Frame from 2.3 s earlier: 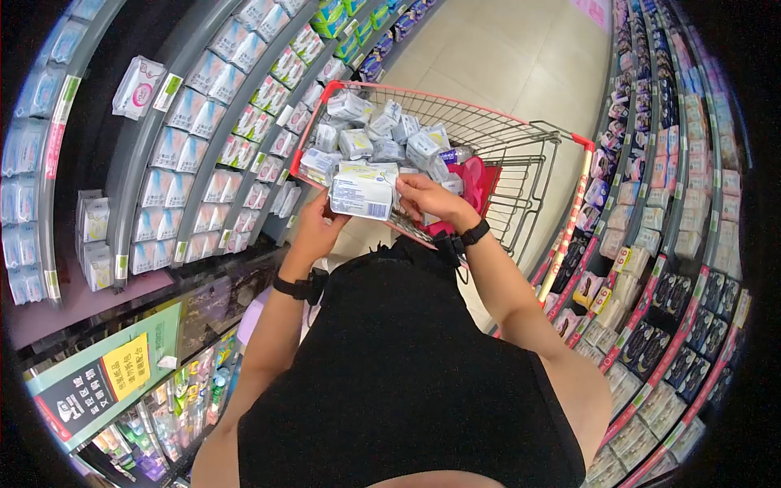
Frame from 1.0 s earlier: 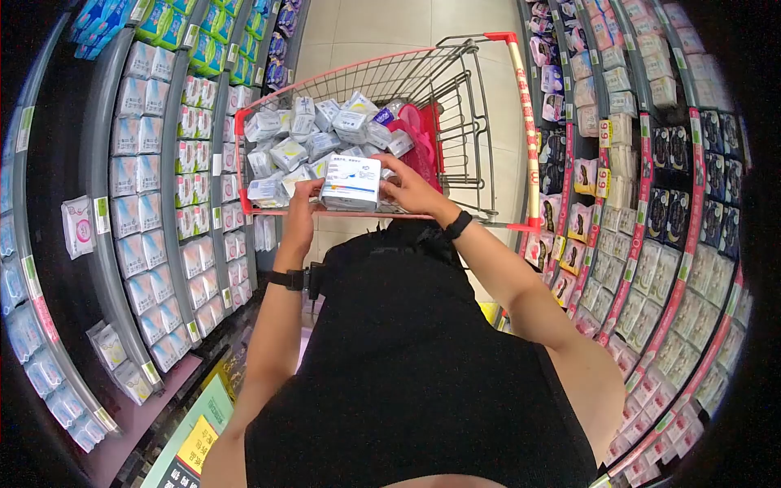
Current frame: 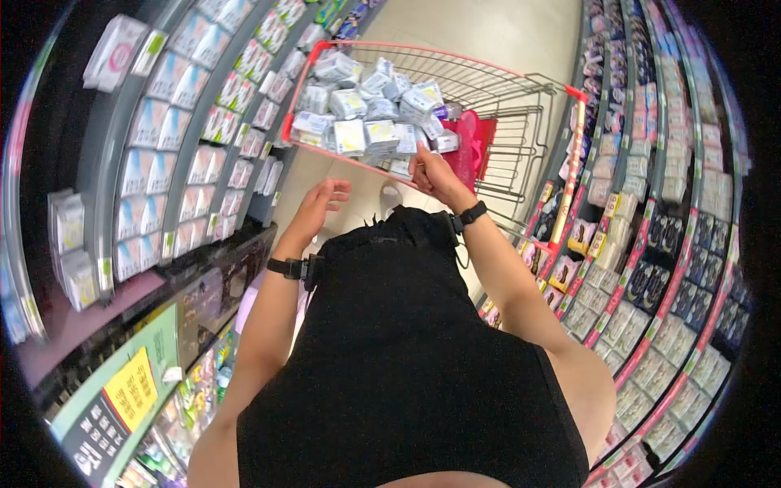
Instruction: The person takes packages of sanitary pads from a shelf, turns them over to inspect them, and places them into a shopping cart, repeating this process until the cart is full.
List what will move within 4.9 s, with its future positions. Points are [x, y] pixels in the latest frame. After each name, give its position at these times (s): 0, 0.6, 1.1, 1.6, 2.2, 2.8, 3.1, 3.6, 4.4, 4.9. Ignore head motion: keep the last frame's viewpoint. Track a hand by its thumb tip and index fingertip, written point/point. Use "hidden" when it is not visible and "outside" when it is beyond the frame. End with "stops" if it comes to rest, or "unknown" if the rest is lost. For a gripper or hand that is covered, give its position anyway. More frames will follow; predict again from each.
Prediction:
white and yellow sanitary pad pack: [70, 221] [70, 221] [70, 221] [67, 222] [212, 209] [251, 218] [302, 202] [351, 164] [406, 149] [418, 133]
left hand: [329, 179]/[348, 187] [225, 259]/[235, 251] [187, 309]/[192, 303] [193, 325]/[195, 320] [208, 293]/[188, 272] [252, 241]/[229, 200] [300, 238]/[274, 193] [353, 191]/[329, 150] [438, 170]/[412, 122] [444, 163]/[421, 111]
right hand: [420, 142]/[412, 173] [214, 213]/[224, 217] [77, 260]/[52, 255] [75, 239]/[56, 224] [194, 199]/[188, 202] [256, 238]/[254, 188] [316, 203]/[315, 174] [388, 161]/[372, 145] [435, 155]/[422, 132] [457, 170]/[452, 117]

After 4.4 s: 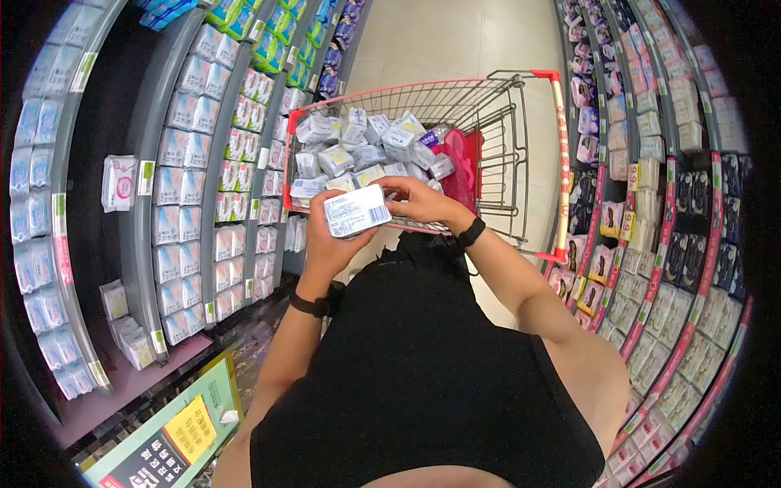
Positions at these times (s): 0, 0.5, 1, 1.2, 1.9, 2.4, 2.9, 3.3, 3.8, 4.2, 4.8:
white and yellow sanitary pad pack: [356, 211] [359, 197] [384, 216] [367, 211] [328, 222] [364, 221] [373, 231] [348, 227] [361, 221] [363, 208] [437, 201]
left hand: [378, 228]/[341, 194] [380, 221]/[344, 181] [396, 242]/[362, 193] [375, 245]/[332, 190] [292, 225]/[302, 207] [336, 229]/[341, 213] [347, 236]/[337, 206] [329, 229]/[331, 213] [326, 217]/[329, 207] [332, 204]/[334, 194] [407, 209]/[415, 199]
right hand: [382, 209]/[368, 190] [400, 221]/[386, 170] [388, 246]/[383, 192] [386, 232]/[376, 199] [361, 241]/[336, 197] [382, 218]/[375, 209] [389, 200]/[377, 218] [376, 214]/[368, 219] [379, 207]/[368, 205] [394, 201]/[375, 186] [467, 207]/[458, 196]

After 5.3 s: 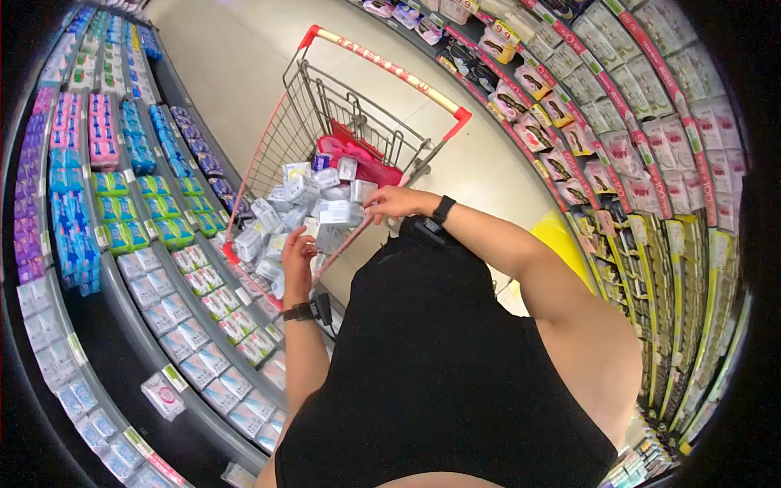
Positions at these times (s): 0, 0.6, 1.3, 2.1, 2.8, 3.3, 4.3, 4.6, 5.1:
white and yellow sanitary pad pack: [238, 477] [238, 477] [238, 478] [227, 468] [318, 377] [302, 376] [341, 384] [334, 379] [323, 395]
left hand: [305, 238]/[305, 228] [311, 355]/[310, 349] [389, 442]/[388, 440] [341, 424]/[340, 422] [325, 412]/[275, 405] [308, 405]/[269, 400] [345, 407]/[319, 430] [341, 409]/[310, 435] [343, 423]/[317, 445]
right hand: [367, 212]/[366, 210] [334, 304]/[332, 295] outside [239, 486]/outside [292, 384]/[296, 379] [286, 383]/[286, 377] [344, 393]/[319, 395] [342, 386]/[307, 388] [336, 409]/[290, 423]

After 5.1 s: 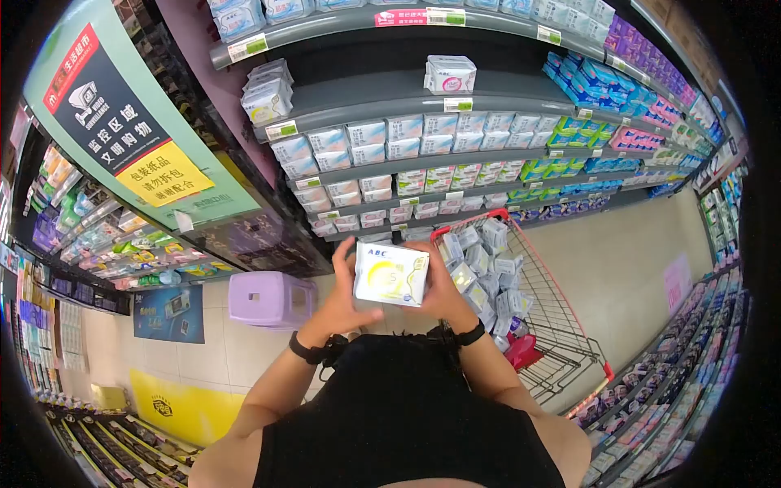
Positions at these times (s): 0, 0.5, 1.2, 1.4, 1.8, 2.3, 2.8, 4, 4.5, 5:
white and yellow sanitary pad pack: [390, 274] [387, 277] [396, 291] [395, 294] [388, 294] [394, 297] [402, 301] [414, 291] [405, 282] [427, 289]
left hand: [386, 310]/[351, 240] [390, 302]/[365, 255] [399, 314]/[383, 264] [406, 321]/[378, 259] [408, 322]/[372, 263] [405, 311]/[376, 272] [411, 314]/[382, 279] [418, 304]/[394, 270] [419, 304]/[384, 254] [423, 315]/[418, 261]
right hand: [396, 304]/[407, 247] [397, 314]/[413, 241] [396, 322]/[413, 250] [398, 333]/[407, 252] [393, 339]/[397, 260] [387, 322]/[398, 270] [393, 325]/[412, 276] [439, 279]/[435, 263] [406, 310]/[412, 253] [432, 263]/[426, 251]

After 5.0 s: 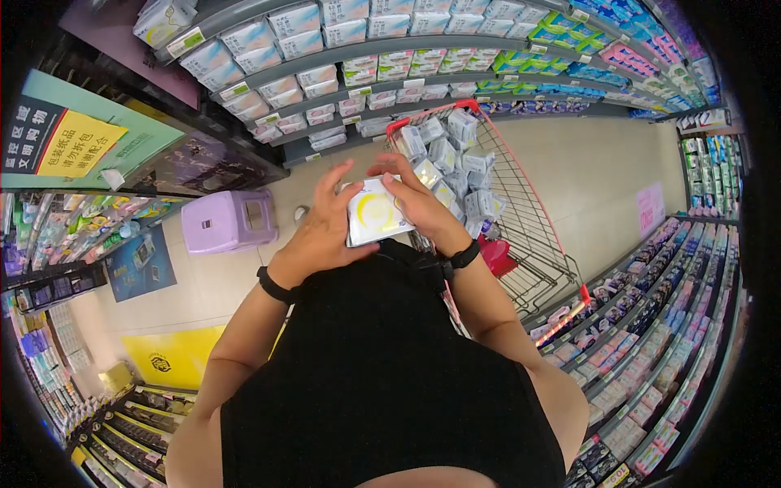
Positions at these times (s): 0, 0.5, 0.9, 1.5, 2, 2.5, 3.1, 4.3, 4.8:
white and yellow sanitary pad pack: [378, 211] [380, 192] [414, 202] [477, 214] [486, 237] [481, 216] hidden hidden hidden
left hand: [375, 246]/[361, 181] [374, 232]/[371, 170] [408, 234]/[408, 167] [472, 201]/[469, 181] [469, 199]/[461, 219] [400, 145]/[416, 171] [189, 149]/[203, 147] [152, 166]/[157, 165] [222, 139]/[227, 130]
right hand: [384, 176]/[376, 159] [383, 226]/[393, 157] [419, 238]/[429, 179] [496, 230]/[499, 216] [522, 257]/[496, 253] [496, 195]/[489, 199] [260, 24]/[263, 26] outside outside

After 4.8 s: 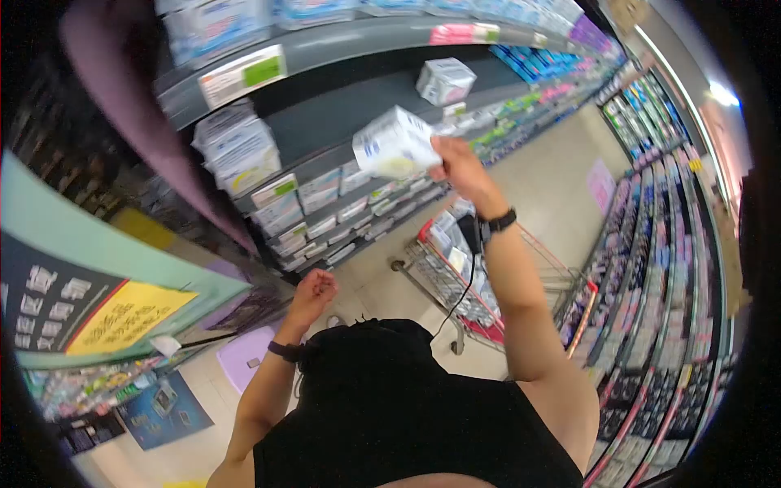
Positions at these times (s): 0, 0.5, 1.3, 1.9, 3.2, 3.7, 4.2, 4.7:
white and yellow sanitary pad pack: [395, 145] [440, 293] [488, 270] [522, 275] [528, 266] [514, 273] [522, 280] [518, 274]
left hand: [336, 288]/[330, 278] [445, 318]/[445, 264] [489, 280]/[463, 248] [526, 297]/[525, 246] [529, 287]/[518, 248] [520, 293]/[509, 256] [526, 301]/[522, 265] [515, 292]/[514, 255]
right hand: [432, 139]/[422, 156] [455, 284]/[442, 293] [507, 273]/[498, 251] [529, 258]/[510, 265] [536, 282]/[533, 250] [528, 292]/[524, 261] [535, 300]/[520, 270] [538, 292]/[517, 262]

